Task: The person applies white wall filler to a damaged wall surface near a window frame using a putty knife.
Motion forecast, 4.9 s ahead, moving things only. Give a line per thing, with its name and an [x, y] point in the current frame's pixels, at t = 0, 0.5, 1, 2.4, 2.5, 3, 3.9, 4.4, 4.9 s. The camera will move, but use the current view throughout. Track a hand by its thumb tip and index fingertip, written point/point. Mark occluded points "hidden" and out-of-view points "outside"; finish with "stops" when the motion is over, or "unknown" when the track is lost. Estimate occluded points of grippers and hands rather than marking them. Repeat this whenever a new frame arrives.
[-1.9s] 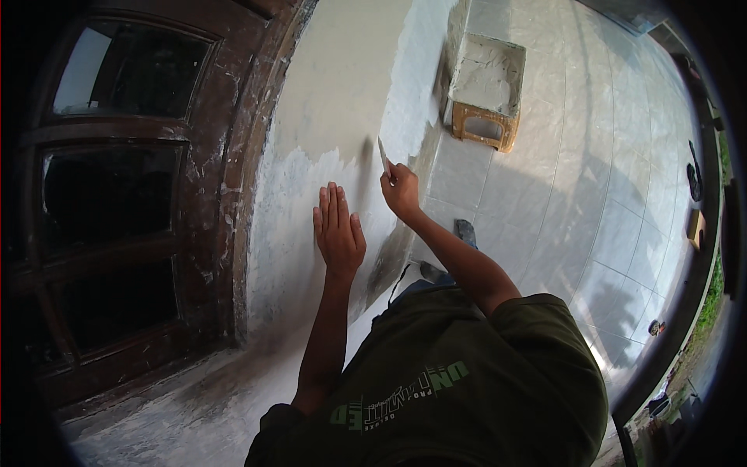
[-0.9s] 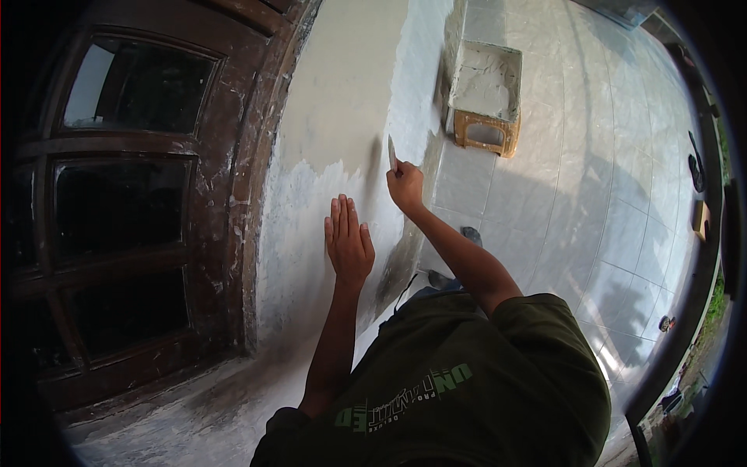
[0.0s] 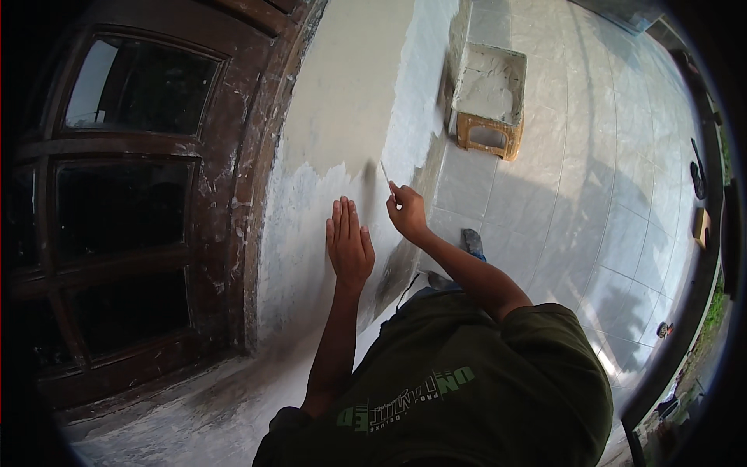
red plastic putty scraper: [388, 180] [387, 178] [388, 174] [387, 170] [395, 141] [393, 140] [392, 136] [393, 139] [396, 143]
right hand: [388, 197]/[386, 182] [390, 193]/[388, 184] [388, 194]/[387, 186] [388, 191]/[387, 175] [395, 160]/[396, 147] [391, 167]/[391, 157] [392, 156]/[393, 143] [392, 167]/[392, 153] [394, 167]/[394, 152]

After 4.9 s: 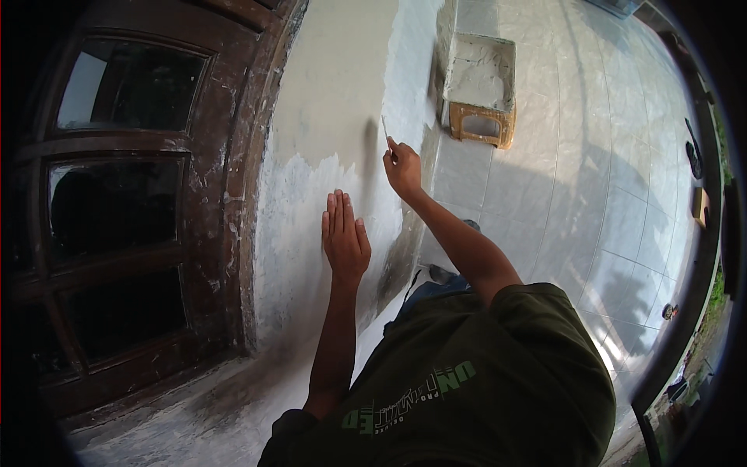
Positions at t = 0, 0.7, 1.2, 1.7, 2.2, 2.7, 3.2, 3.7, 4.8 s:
red plastic putty scraper: [386, 134] [361, 217] [365, 210] [364, 205] [367, 222] [455, 192] [503, 154] [508, 81] [477, 84]
right hand: [385, 159]/[384, 144] [372, 226]/[367, 208] [376, 224]/[369, 208] [374, 220]/[368, 203] [382, 235]/[375, 223] [468, 201]/[459, 198] [511, 163]/[502, 158] [512, 81]/[506, 84] [475, 86]/[477, 85]

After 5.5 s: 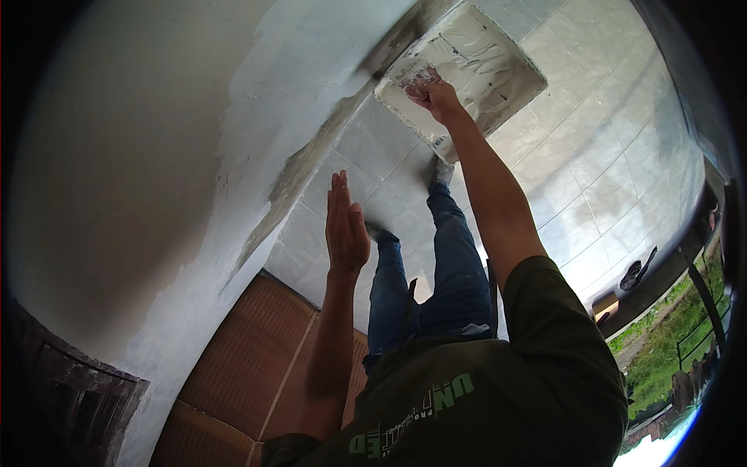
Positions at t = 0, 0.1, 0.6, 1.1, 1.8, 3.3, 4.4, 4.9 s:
red plastic putty scraper: [418, 84] [402, 89] [321, 222] [249, 351] [184, 346] [134, 330] [149, 337] [152, 339]
right hand: [416, 82]/[420, 69] [406, 91]/[406, 78] [331, 236]/[322, 215] [261, 358]/[248, 346] [197, 351]/[189, 344] [152, 332]/[141, 328] [162, 339]/[148, 338] [169, 340]/[154, 343]

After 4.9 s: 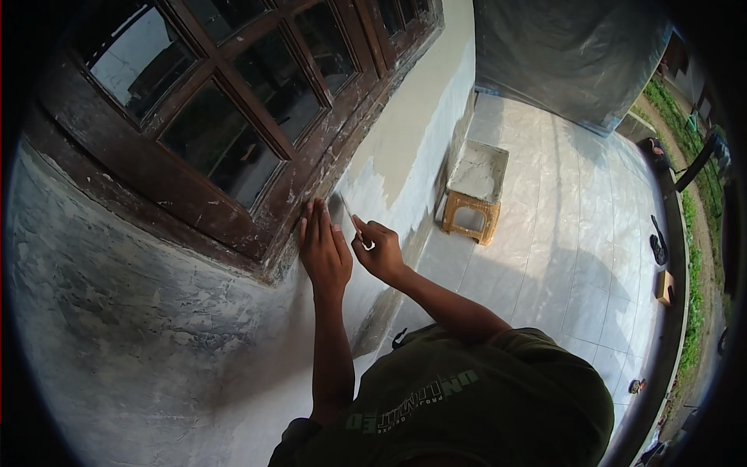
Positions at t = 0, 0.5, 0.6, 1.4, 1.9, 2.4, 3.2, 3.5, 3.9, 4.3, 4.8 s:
red plastic putty scraper: [349, 212] [356, 200] [387, 152] [343, 216] [348, 211] [343, 217] [373, 165] [363, 199] [344, 209] [350, 200] [343, 211]
right hand: [357, 233]/[353, 211] [361, 227]/[359, 205] [380, 181]/[382, 162] [350, 235]/[349, 213] [354, 231]/[353, 208] [353, 237]/[350, 214] [375, 192]/[373, 173] [365, 225]/[362, 202] [352, 236]/[349, 214] [355, 225]/[352, 205] [350, 234]/[348, 211]

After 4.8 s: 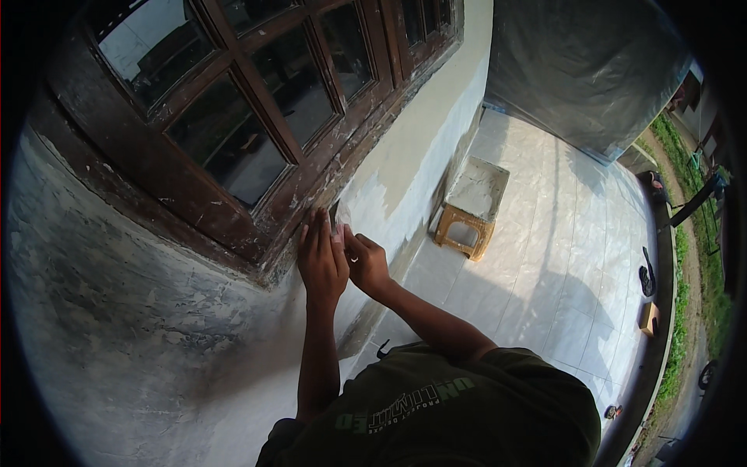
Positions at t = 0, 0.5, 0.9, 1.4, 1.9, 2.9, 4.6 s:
red plastic putty scraper: [342, 219] [343, 224] [365, 184] [373, 184] [368, 193] [367, 195] [398, 160]
right hand: [347, 243]/[347, 220] [349, 246]/[348, 223] [362, 209]/[364, 190] [369, 206]/[369, 193] [365, 215]/[366, 197] [366, 215]/[368, 198] [393, 182]/[395, 168]

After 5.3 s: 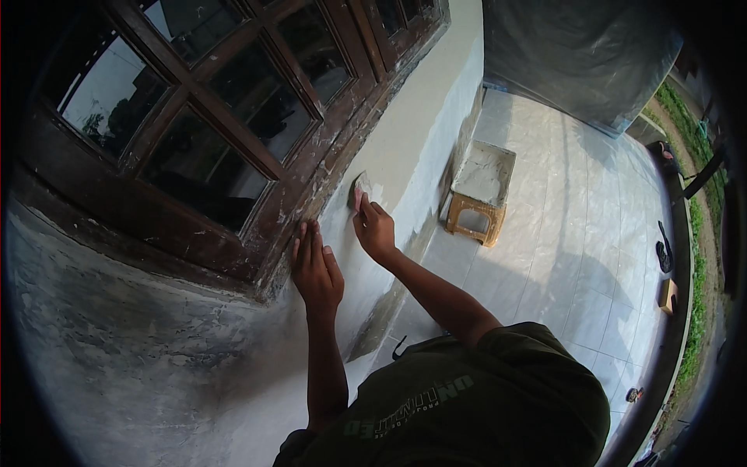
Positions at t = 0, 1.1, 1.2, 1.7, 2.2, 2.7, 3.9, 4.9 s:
red plastic putty scraper: [362, 191] [355, 216] [389, 163] [397, 155] [399, 151] [378, 185] [442, 248] [501, 210]
right hand: [359, 216]/[360, 199] [363, 226]/[361, 208] [386, 184]/[387, 167] [394, 176]/[395, 161] [396, 172]/[397, 156] [374, 210]/[376, 189] [447, 259]/[443, 253] [504, 216]/[498, 213]

